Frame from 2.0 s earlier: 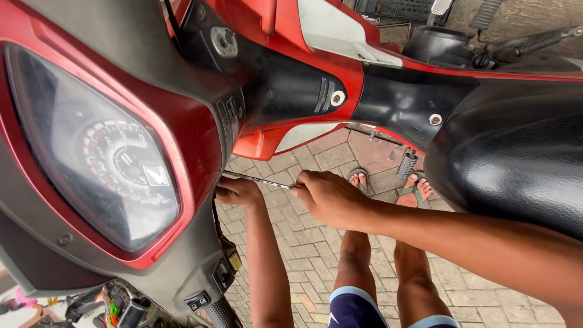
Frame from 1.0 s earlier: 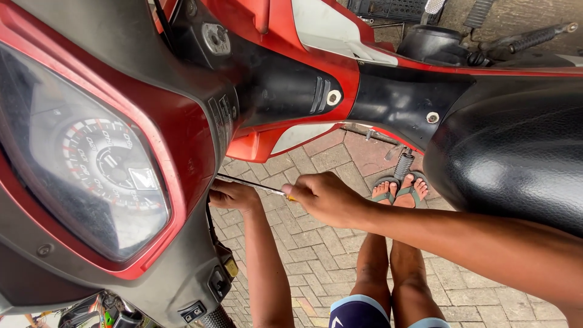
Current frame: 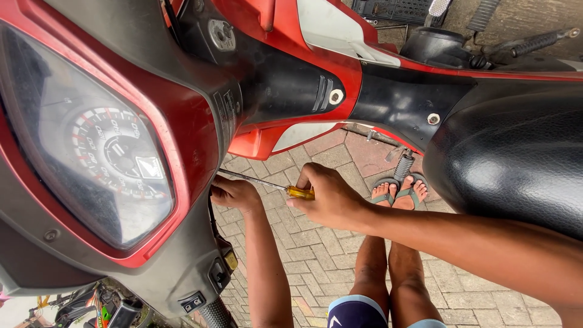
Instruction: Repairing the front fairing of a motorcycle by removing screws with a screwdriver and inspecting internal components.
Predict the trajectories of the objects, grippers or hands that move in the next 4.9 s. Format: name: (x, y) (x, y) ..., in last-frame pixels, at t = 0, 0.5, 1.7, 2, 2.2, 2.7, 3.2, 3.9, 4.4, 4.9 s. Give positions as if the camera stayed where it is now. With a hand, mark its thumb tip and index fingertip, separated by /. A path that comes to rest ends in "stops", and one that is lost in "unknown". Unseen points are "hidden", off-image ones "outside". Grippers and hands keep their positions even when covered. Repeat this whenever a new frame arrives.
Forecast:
yellow-handled screwdriver: (270, 184) (269, 183) (271, 185) (269, 185) (271, 186) (270, 187) (269, 185) (404, 187) (465, 139) (408, 174)
left hand: (211, 177)/(203, 168) (223, 175)/(212, 172) (230, 174)/(213, 173) (232, 174)/(212, 174) (235, 175)/(214, 176) (236, 175)/(218, 175) (234, 172)/(211, 173) (243, 181)/(232, 173) (263, 177)/(256, 175) (261, 187)/(257, 194)
right hand: (293, 202)/(301, 189) (292, 199)/(300, 187) (285, 198)/(292, 187) (290, 189)/(295, 204) (290, 203)/(299, 192) (288, 197)/(294, 201) (289, 193)/(278, 193) (421, 214)/(418, 190) (481, 185)/(469, 172) (415, 210)/(419, 197)

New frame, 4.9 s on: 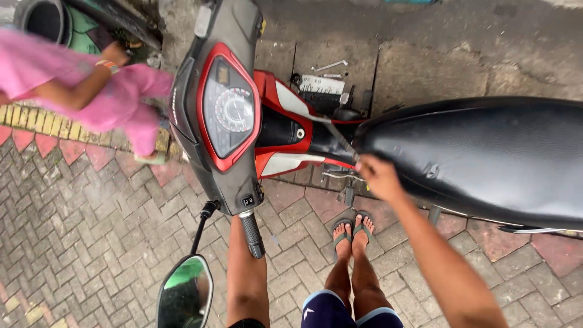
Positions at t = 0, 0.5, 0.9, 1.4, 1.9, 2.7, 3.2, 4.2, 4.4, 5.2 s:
yellow-handled screwdriver: (349, 149) (344, 251) (335, 271) outside outside outside outside outside outside (104, 326)
left hand: (259, 195)/(257, 199) (317, 243)/(331, 238) (332, 275)/(339, 281) outside outside outside outside outside outside outside
right hand: (357, 167)/(357, 161) (350, 265)/(349, 265) (340, 276)/(339, 275) outside outside outside outside outside outside (81, 324)/(73, 313)

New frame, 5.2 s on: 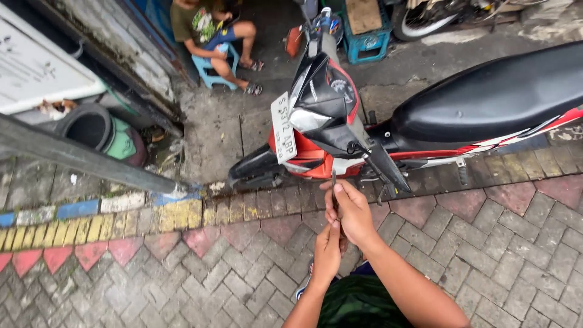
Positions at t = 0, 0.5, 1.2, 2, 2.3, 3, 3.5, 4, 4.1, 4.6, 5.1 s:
yellow-handled screwdriver: (335, 206) (308, 222) (289, 243) (286, 243) (306, 232) (417, 229) (407, 230) (346, 238) (335, 237) (289, 259) (245, 233)
left hand: (336, 222)/(345, 237) (306, 223)/(309, 244) (291, 244)/(294, 265) (286, 243)/(304, 249) (293, 223)/(323, 234) (422, 227)/(427, 227) (409, 239)/(405, 229) (343, 251)/(337, 247) (331, 250)/(327, 246) (287, 268)/(288, 277) (253, 249)/(249, 245)
right hand: (336, 185)/(321, 189) (303, 213)/(290, 214) (297, 211)/(293, 195) (311, 209)/(308, 196) (333, 209)/(332, 206) (428, 195)/(418, 184) (424, 195)/(422, 198) (375, 201)/(373, 207) (363, 197)/(358, 207) (307, 209)/(297, 222) (259, 176)/(253, 190)

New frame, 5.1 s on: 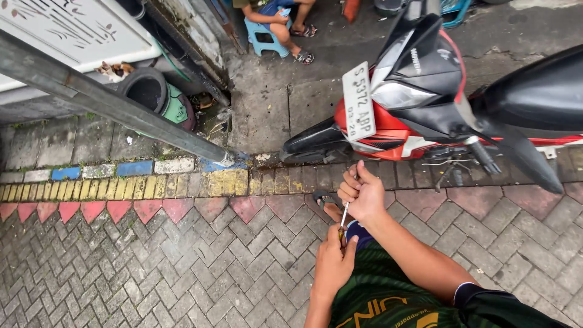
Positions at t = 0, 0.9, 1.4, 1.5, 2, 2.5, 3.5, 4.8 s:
yellow-handled screwdriver: (343, 220) (217, 102) (185, 80) (193, 77) (231, 18) outside outside hidden
left hand: (354, 238)/(346, 233) (230, 123)/(229, 119) (189, 92)/(189, 92) (195, 87)/(195, 89) (229, 24)/(225, 25) outside outside (369, 81)/(369, 82)
right hand: (360, 162)/(354, 176) (228, 51)/(222, 59) (211, 50)/(203, 57) (221, 51)/(213, 58) (259, 0)/(252, 6) outside outside/(336, 3) (346, 92)/(345, 98)

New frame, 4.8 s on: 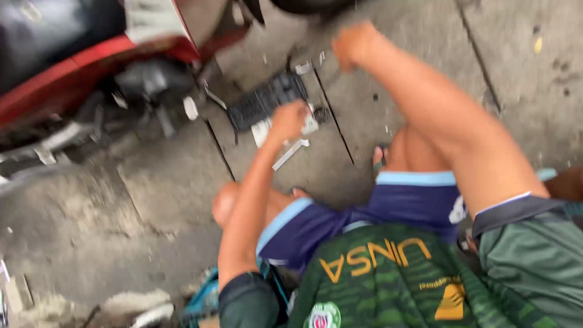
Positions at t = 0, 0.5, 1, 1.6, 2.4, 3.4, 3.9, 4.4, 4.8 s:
yellow-handled screwdriver: hidden hidden (299, 105) (335, 64) (368, 58) (339, 92) (349, 70) (360, 57) (356, 60)
left hand: (304, 113)/(305, 115) (276, 109)/(274, 108) (294, 120)/(286, 121) (271, 133)/(269, 132) (304, 113)/(304, 115) (319, 109)/(319, 108) stops
right hand: (347, 63)/(347, 57) (300, 114)/(295, 90) (313, 98)/(322, 90) (349, 61)/(370, 61) (388, 52)/(398, 61) (370, 90)/(371, 85) (373, 89)/(374, 87) (378, 88)/(382, 82) (377, 89)/(380, 85)

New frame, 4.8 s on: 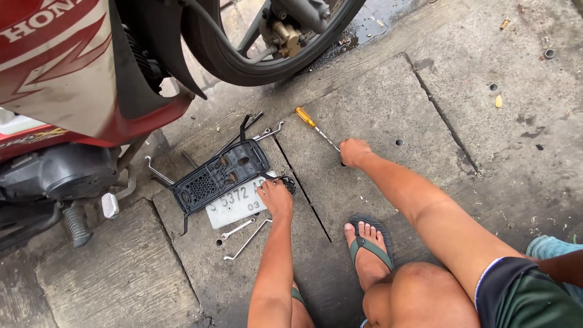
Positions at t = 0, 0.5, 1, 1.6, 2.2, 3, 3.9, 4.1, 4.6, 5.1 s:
small metal bolt: hidden (281, 192) (294, 185) (298, 186) (298, 187) (299, 186) stops
left hand: (280, 186)/(279, 185) (283, 194)/(282, 191) (293, 190)/(292, 186) (298, 187)/(295, 183) stops
right hand: (345, 158)/(347, 153) (332, 163)/(335, 158) (301, 183)/(295, 180) (303, 184)/(302, 184) (300, 185)/(302, 183) (300, 182)/(301, 181) (305, 186)/(301, 181) (301, 182)/(305, 185) (304, 181)/(307, 187) (307, 182)/(308, 187)

